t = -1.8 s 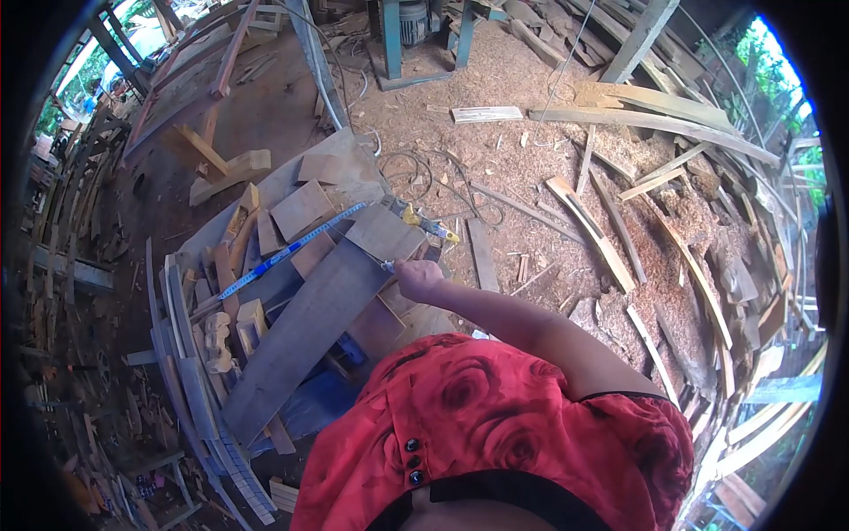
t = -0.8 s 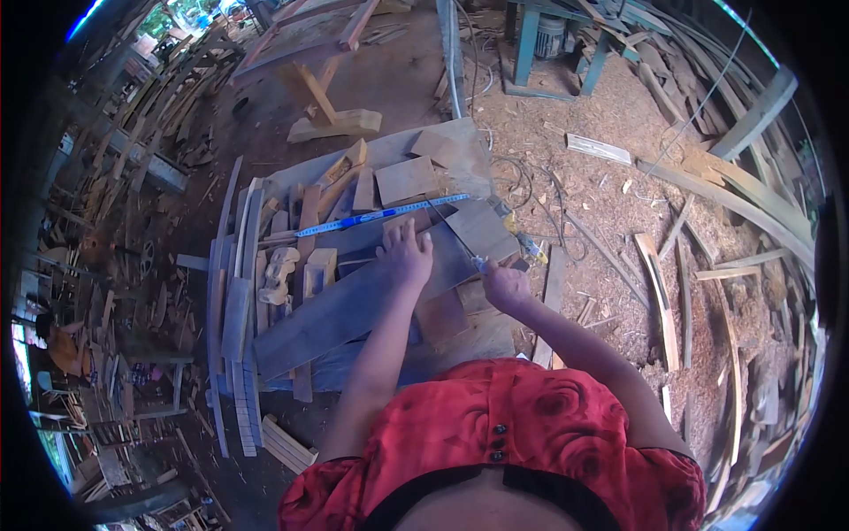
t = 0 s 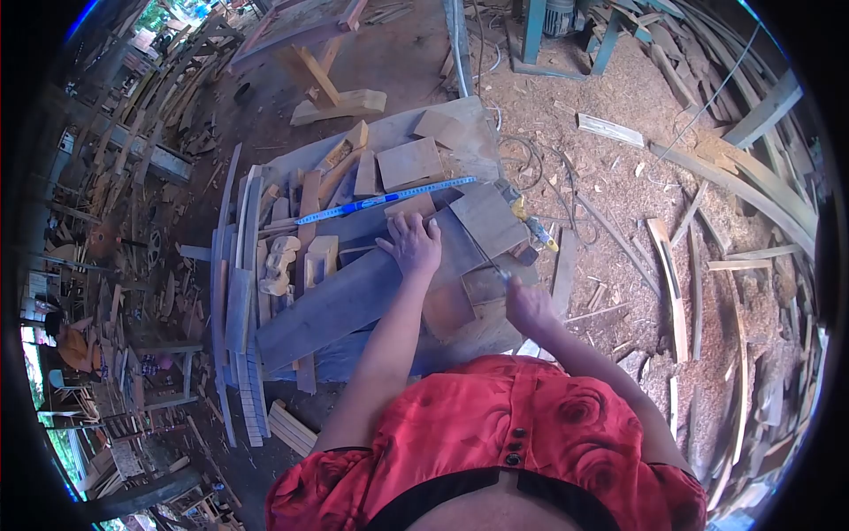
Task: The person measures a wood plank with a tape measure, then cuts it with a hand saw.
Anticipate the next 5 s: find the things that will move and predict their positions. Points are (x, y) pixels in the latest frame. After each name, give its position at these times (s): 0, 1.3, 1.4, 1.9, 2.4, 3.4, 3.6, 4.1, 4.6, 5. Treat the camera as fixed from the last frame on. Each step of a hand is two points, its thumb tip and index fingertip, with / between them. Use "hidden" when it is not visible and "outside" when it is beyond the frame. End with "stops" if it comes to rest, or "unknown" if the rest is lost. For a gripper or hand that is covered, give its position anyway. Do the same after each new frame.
hand saw with blue-white handle: (491, 260) (489, 264) (476, 243) (466, 232) (464, 232) (489, 259) (478, 244) (466, 231) (470, 235) (561, 317)
right hand: (513, 297)/(514, 287) (512, 297)/(514, 293) (499, 274)/(501, 269) (491, 265)/(494, 258) (490, 264)/(493, 258) (509, 292)/(511, 286) (501, 277)/(504, 270) (491, 264)/(492, 255) (493, 268)/(495, 261) (575, 353)/(582, 360)

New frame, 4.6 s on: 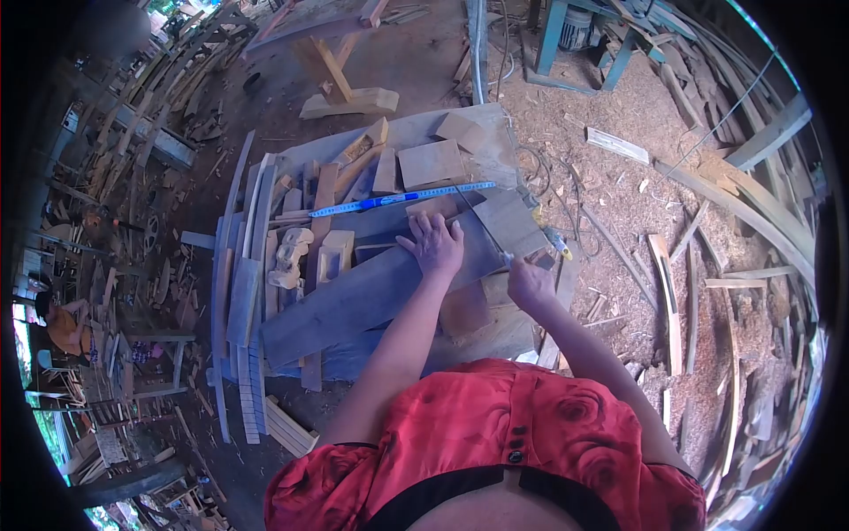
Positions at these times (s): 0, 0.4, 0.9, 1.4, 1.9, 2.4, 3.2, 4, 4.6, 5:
long grey-brown wooden plank: (393, 279) (394, 281) (399, 280) (401, 278) (395, 264) (363, 265) (378, 251) stops
hand saw with blue-white handle: (494, 239) (576, 323) (572, 306) (567, 301) (554, 274) (521, 237) (502, 213) (518, 230) (525, 243) (553, 252)
left hand: (454, 225)/(438, 221) (445, 226)/(434, 220) (378, 333)/(383, 339) (366, 316)/(377, 319) (337, 287)/(352, 296) (321, 265)/(342, 282) (475, 209)/(464, 189) (468, 199)/(459, 189) stops
right hand: (515, 273)/(516, 266) (588, 358)/(593, 365) (580, 341)/(586, 348) (573, 338)/(580, 342) (562, 321)/(571, 320) (536, 278)/(544, 274) (527, 261)/(531, 255) (546, 280)/(548, 276) (556, 292)/(561, 285) (575, 303)/(585, 300)

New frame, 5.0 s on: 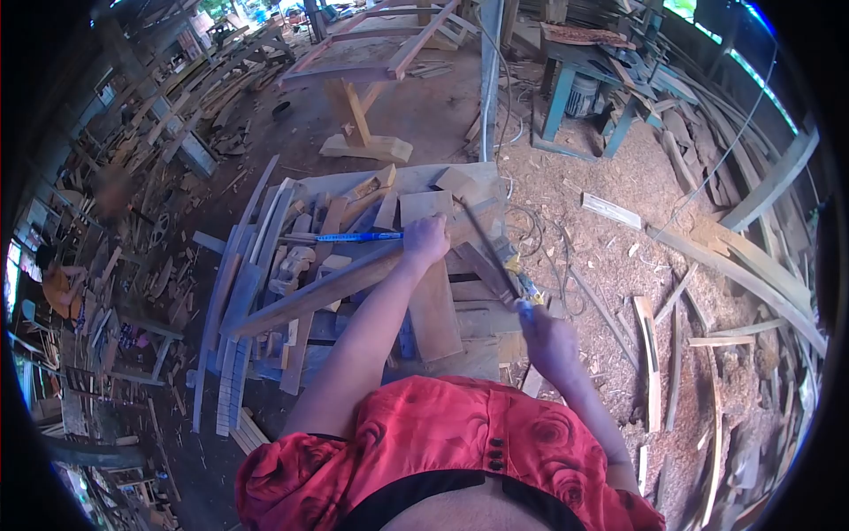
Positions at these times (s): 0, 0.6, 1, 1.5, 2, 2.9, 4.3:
hand saw with blue-white handle: (505, 275) (469, 242) (472, 248) (483, 260) (472, 245) (471, 246) (462, 228)
right hand: (522, 318)/(532, 318) (484, 269)/(493, 270) (489, 280)/(496, 278) (502, 300)/(506, 298) (486, 280)/(494, 280) (488, 283)/(494, 282) (480, 260)/(487, 260)

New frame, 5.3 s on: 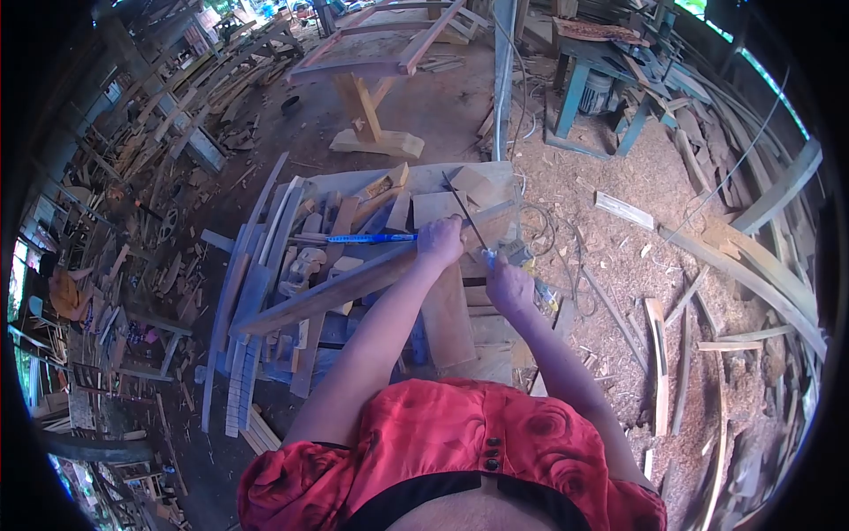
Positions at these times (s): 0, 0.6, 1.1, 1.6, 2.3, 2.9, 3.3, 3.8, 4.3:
hand saw with blue-white handle: (478, 235) (493, 263) (491, 257) (484, 244) (478, 236) (481, 249) (480, 243) (494, 266) (503, 276)
right hand: (495, 270)/(500, 267) (508, 303)/(514, 301) (507, 293)/(511, 293) (498, 280)/(501, 279) (494, 270)/(498, 266) (493, 288)/(497, 287) (494, 278)/(501, 278) (509, 305)/(513, 304) (522, 313)/(527, 312)

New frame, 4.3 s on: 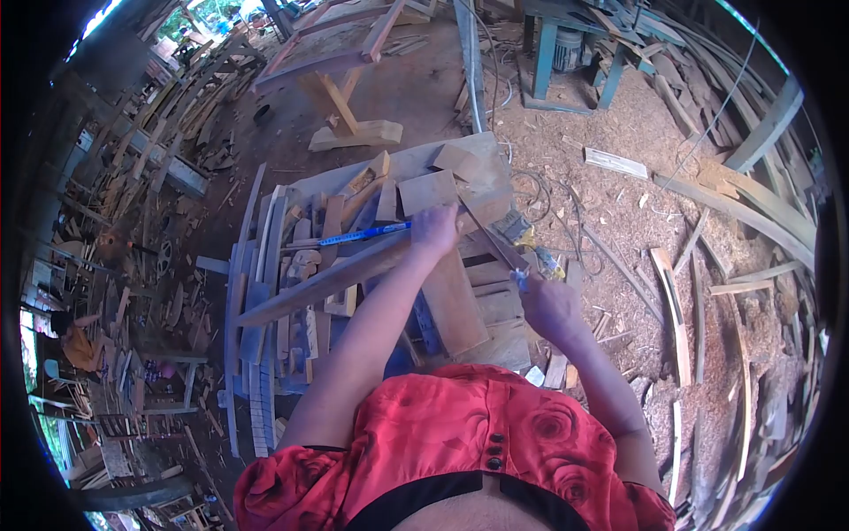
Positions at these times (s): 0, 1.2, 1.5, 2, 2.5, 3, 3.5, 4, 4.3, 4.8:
long grey-brown wooden plank: (374, 260) (401, 289) (390, 295) (394, 295) (393, 297) (388, 295) (381, 269) (385, 266) (389, 273) (378, 276)
hand saw with blue-white handle: (503, 254) (518, 300) (516, 298) (513, 296) (483, 304) (482, 302) (485, 286) (475, 287) (473, 285) (442, 267)
left hand: (461, 223)/(450, 214) (484, 299)/(458, 242) (482, 298)/(455, 242) (410, 331)/(380, 302) (386, 323)/(400, 326) (378, 309)/(391, 307) (368, 281)/(376, 276) (379, 274)/(389, 271) (386, 283)/(397, 281) (349, 298)/(354, 299)
right hand: (528, 289)/(534, 288) (534, 338)/(544, 338) (529, 338)/(536, 335) (526, 336)/(533, 336) (501, 342)/(509, 338) (502, 346)/(510, 339) (497, 329)/(502, 323) (487, 332)/(495, 328) (484, 331)/(493, 328) (450, 303)/(454, 275)

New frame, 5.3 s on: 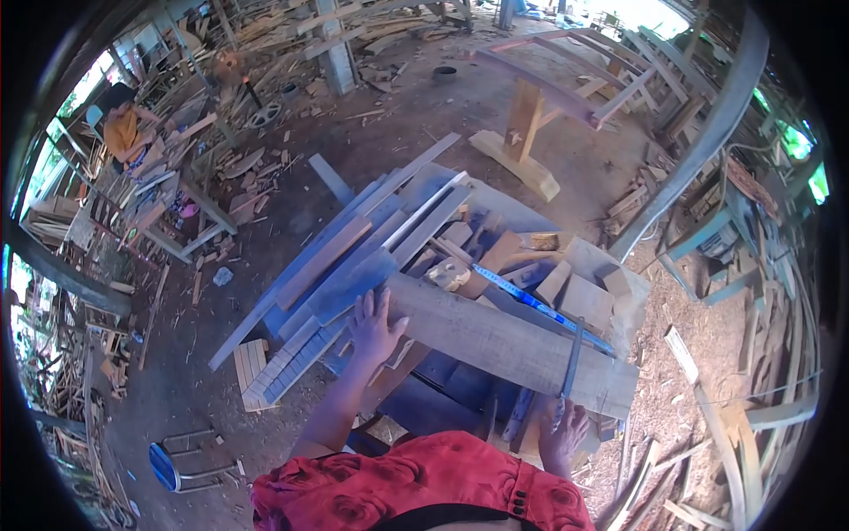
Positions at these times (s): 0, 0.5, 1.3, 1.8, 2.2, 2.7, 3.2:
left hand: (403, 322)/(386, 291) (377, 378)/(348, 351) (395, 486)/(402, 484) (330, 423)/(346, 413) (319, 351)/(303, 327) (334, 348)/(316, 305) (338, 347)/(319, 304)
right hand: (545, 421)/(569, 400) (493, 444)/(501, 421) (490, 440)/(501, 419) (492, 439)/(502, 419) (480, 427)/(500, 405) (471, 424)/(497, 403) (473, 427)/(501, 402)

